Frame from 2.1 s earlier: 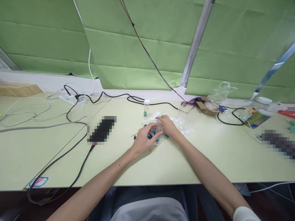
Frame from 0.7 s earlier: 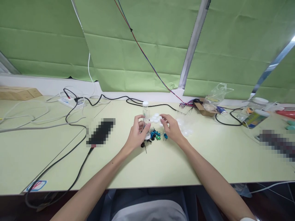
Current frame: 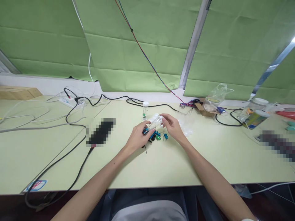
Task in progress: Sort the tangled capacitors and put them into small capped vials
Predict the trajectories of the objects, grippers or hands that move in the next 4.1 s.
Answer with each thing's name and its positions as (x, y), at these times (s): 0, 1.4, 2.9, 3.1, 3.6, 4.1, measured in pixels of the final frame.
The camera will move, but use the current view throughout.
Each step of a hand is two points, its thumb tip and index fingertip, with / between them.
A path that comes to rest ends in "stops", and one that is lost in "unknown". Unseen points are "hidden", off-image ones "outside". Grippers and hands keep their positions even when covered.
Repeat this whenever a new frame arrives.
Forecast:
clear vial with blue capacitors: (152, 126) (151, 127) (152, 127) (152, 127) (152, 128) (153, 132)
white vial cap: (160, 120) (160, 122) (160, 122) (160, 122) (160, 122) (161, 129)
left hand: (154, 129)/(152, 124) (154, 129)/(153, 128) (154, 130)/(153, 128) (154, 131)/(153, 128) (154, 131)/(153, 128) (157, 134)/(156, 132)
right hand: (162, 118)/(159, 116) (162, 120)/(157, 117) (162, 121)/(158, 119) (162, 121)/(158, 119) (162, 122)/(158, 120) (162, 121)/(162, 128)

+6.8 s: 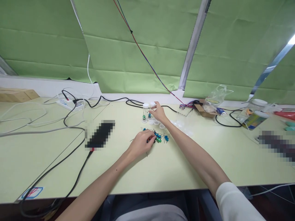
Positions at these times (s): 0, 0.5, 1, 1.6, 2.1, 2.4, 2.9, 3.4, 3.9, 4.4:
right hand: (150, 111)/(152, 103) (148, 112)/(151, 107) (153, 115)/(156, 107) (169, 114)/(169, 111) (159, 134)/(159, 134) (159, 135)/(160, 136) (159, 133)/(161, 137) (159, 132)/(161, 136) (161, 130)/(166, 135) (159, 130)/(163, 135)

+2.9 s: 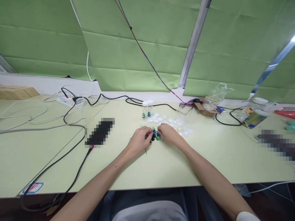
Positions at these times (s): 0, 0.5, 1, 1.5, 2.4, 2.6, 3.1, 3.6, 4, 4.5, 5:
blue disc capacitor: hidden hidden hidden hidden (152, 132) (152, 131) (152, 130) (151, 126) (152, 127) (151, 128) (150, 126)
left hand: (152, 133)/(153, 137) (151, 133)/(152, 137) (151, 133)/(152, 137) (151, 133)/(152, 137) (153, 133)/(154, 133) (152, 132)/(154, 134) (151, 131)/(152, 133) (152, 126)/(151, 127) (153, 126)/(153, 128) (153, 125)/(153, 128) (151, 123)/(147, 125)
right hand: (158, 131)/(160, 135) (158, 130)/(160, 134) (160, 128)/(165, 133) (158, 128)/(162, 133) (154, 130)/(154, 134) (153, 129)/(154, 134) (154, 129)/(155, 133) (158, 125)/(157, 127) (154, 128)/(153, 127) (154, 129)/(153, 130) (161, 126)/(159, 128)

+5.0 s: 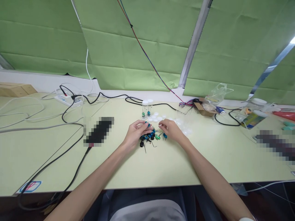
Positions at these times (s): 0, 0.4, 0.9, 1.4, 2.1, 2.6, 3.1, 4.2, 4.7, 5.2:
small dark long-lead capacitor: hidden hidden hidden hidden hidden (158, 125) (160, 123) (158, 120) (156, 118) (156, 117)
left hand: (150, 122)/(147, 124) (150, 122)/(149, 125) (150, 122)/(149, 126) (150, 121)/(149, 126) (150, 121)/(149, 126) (150, 121)/(149, 126) (150, 121)/(149, 126) (155, 128)/(156, 131) (154, 127)/(155, 130) (154, 125)/(155, 128)
right hand: (160, 126)/(159, 127) (159, 130)/(157, 131) (160, 131)/(159, 133) (161, 130)/(160, 133) (160, 127)/(160, 130) (160, 125)/(159, 127) (162, 123)/(161, 125) (159, 120)/(160, 121) (159, 121)/(158, 119) (159, 120)/(158, 122)

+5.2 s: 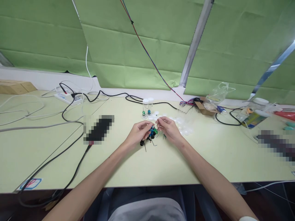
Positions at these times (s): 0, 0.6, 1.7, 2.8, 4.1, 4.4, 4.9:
left hand: (154, 124)/(155, 126) (157, 126)/(154, 127) (157, 129)/(157, 128) (157, 129)/(157, 129) (158, 129)/(159, 126) (158, 127)/(157, 126) (154, 124)/(153, 123)

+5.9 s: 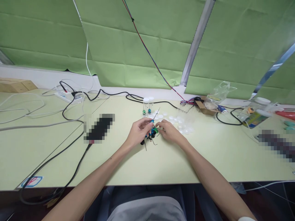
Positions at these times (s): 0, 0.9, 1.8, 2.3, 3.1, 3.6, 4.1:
right hand: (160, 130)/(155, 127) (159, 128)/(156, 129) (159, 123)/(158, 125) (156, 121)/(157, 124) stops

